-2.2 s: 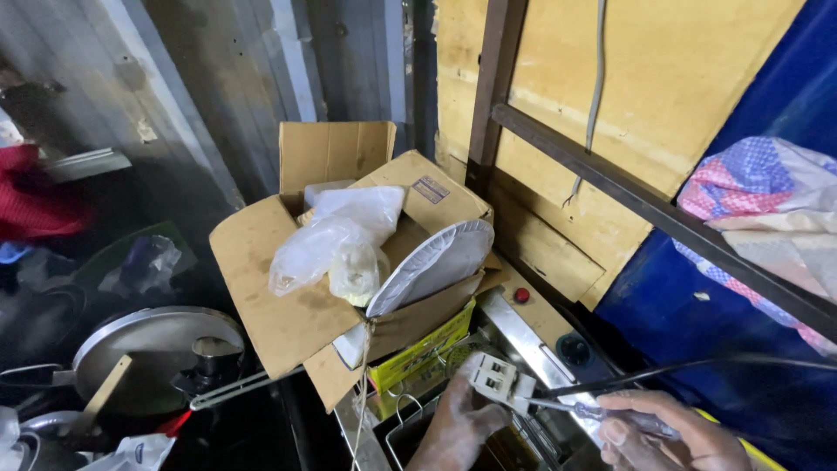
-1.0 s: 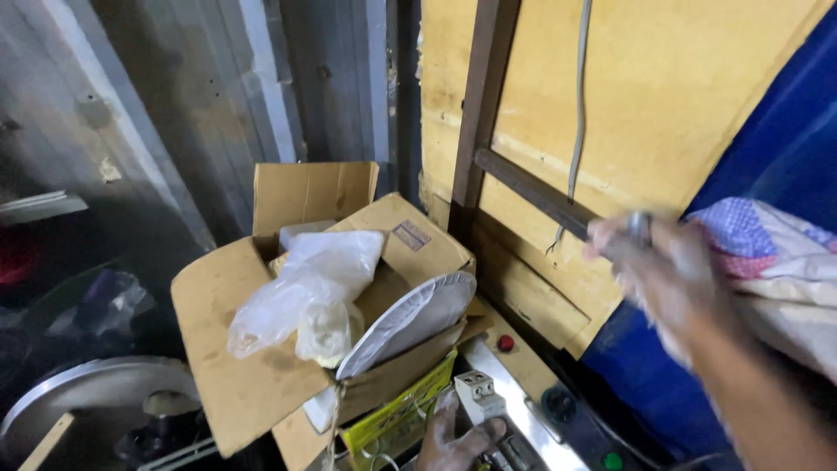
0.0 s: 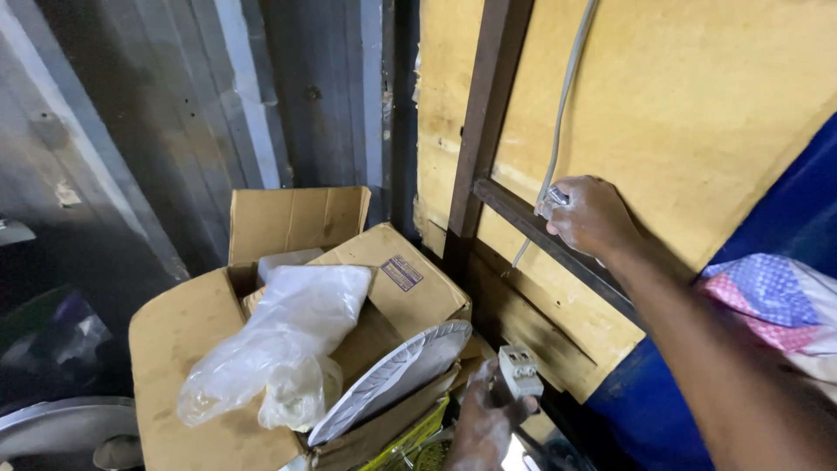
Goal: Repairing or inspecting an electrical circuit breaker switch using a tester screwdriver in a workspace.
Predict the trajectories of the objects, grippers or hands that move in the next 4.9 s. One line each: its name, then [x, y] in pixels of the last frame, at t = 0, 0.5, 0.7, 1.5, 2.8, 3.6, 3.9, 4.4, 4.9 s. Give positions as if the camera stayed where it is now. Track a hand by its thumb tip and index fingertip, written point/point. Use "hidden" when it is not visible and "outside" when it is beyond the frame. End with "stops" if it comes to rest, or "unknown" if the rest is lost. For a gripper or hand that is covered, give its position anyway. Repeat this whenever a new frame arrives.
white circuit breaker: [519, 372] [525, 331] [522, 318] [518, 313] [521, 301] [525, 307] [535, 315] stops
grey electrical cable: [556, 141] [560, 157] stops
left hand: [533, 397]/[506, 361] [539, 350]/[517, 318] [537, 333]/[513, 305] [538, 336]/[507, 297] [504, 306]/[504, 297] [544, 301]/[505, 289] [518, 287]/[526, 283] [536, 277]/[537, 285] [525, 285]/[531, 288]

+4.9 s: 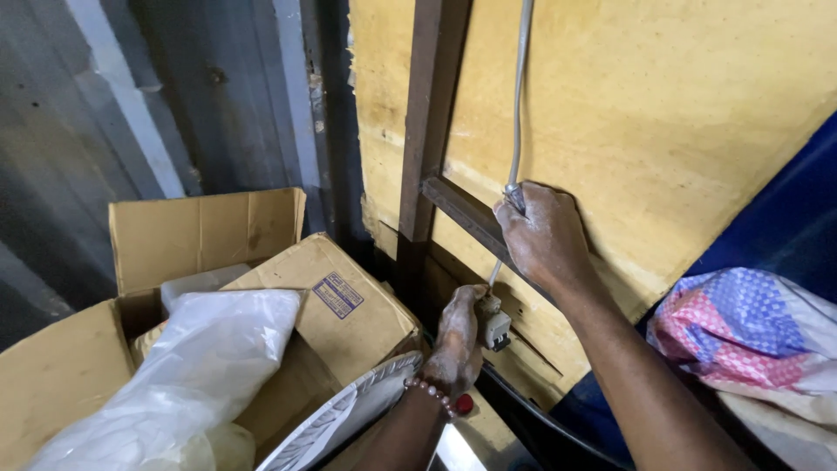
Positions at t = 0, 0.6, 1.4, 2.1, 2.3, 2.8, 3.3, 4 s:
tester screwdriver: [514, 198] [507, 204] [509, 201] [520, 193] [584, 264] [561, 369] [542, 351] [542, 345]
grey electrical cable: [517, 141] [497, 140] [509, 145] [505, 149] [521, 156] stops
left hand: [482, 289]/[489, 290] [503, 322]/[490, 285] [478, 298]/[488, 289] [479, 285]/[482, 292] [471, 291]/[479, 291] stops
right hand: [506, 204]/[509, 225] [487, 199]/[500, 218] [488, 200]/[500, 214] [498, 187]/[508, 211] [543, 232]/[535, 252] [565, 368]/[566, 362] [542, 366]/[546, 345] [545, 358]/[541, 338]

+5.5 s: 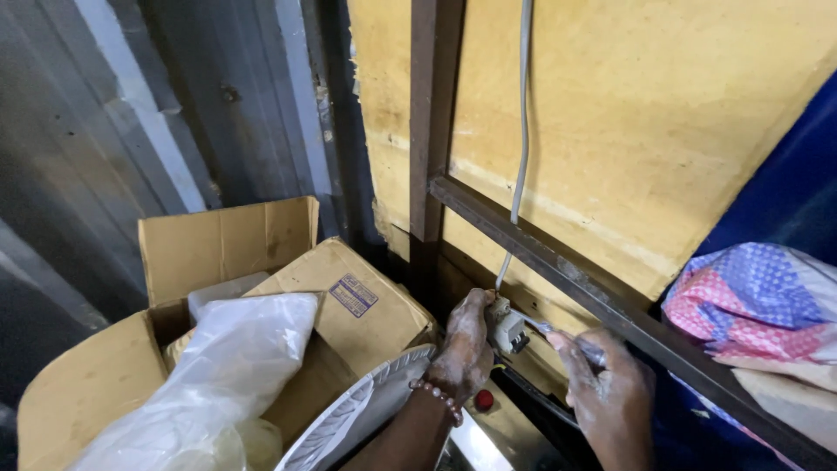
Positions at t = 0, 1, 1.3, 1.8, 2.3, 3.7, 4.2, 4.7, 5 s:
tester screwdriver: [562, 339] [562, 337] [566, 345] [565, 342] [565, 345] [556, 351] [561, 359] stops
right hand: [557, 347]/[558, 351] [564, 333]/[572, 356] [562, 347]/[563, 351] [561, 356]/[566, 345] [556, 356]/[567, 342] [559, 357]/[562, 358] [557, 374]/[554, 357] [554, 357]/[557, 365] [561, 365]/[571, 368]

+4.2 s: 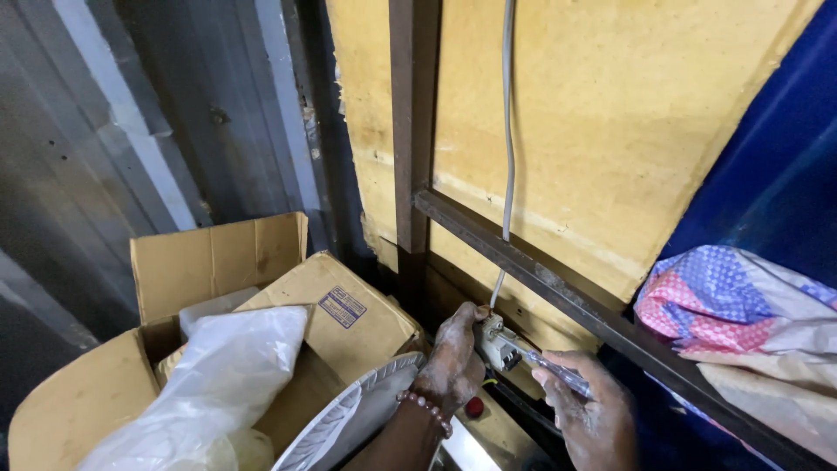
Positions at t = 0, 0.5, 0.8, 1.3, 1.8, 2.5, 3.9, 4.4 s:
left hand: [485, 314]/[484, 315] [483, 313]/[489, 313] [486, 312]/[492, 311] [487, 316]/[492, 311] [488, 318]/[494, 312] [487, 317]/[499, 316] [489, 312]/[497, 313] [507, 355]/[466, 322]
right hand: [541, 377]/[538, 362] [537, 361]/[541, 369] [544, 369]/[554, 372] [550, 368]/[546, 377] [551, 362]/[557, 381] [557, 363]/[552, 374] [551, 367]/[554, 378] [538, 383]/[538, 366]

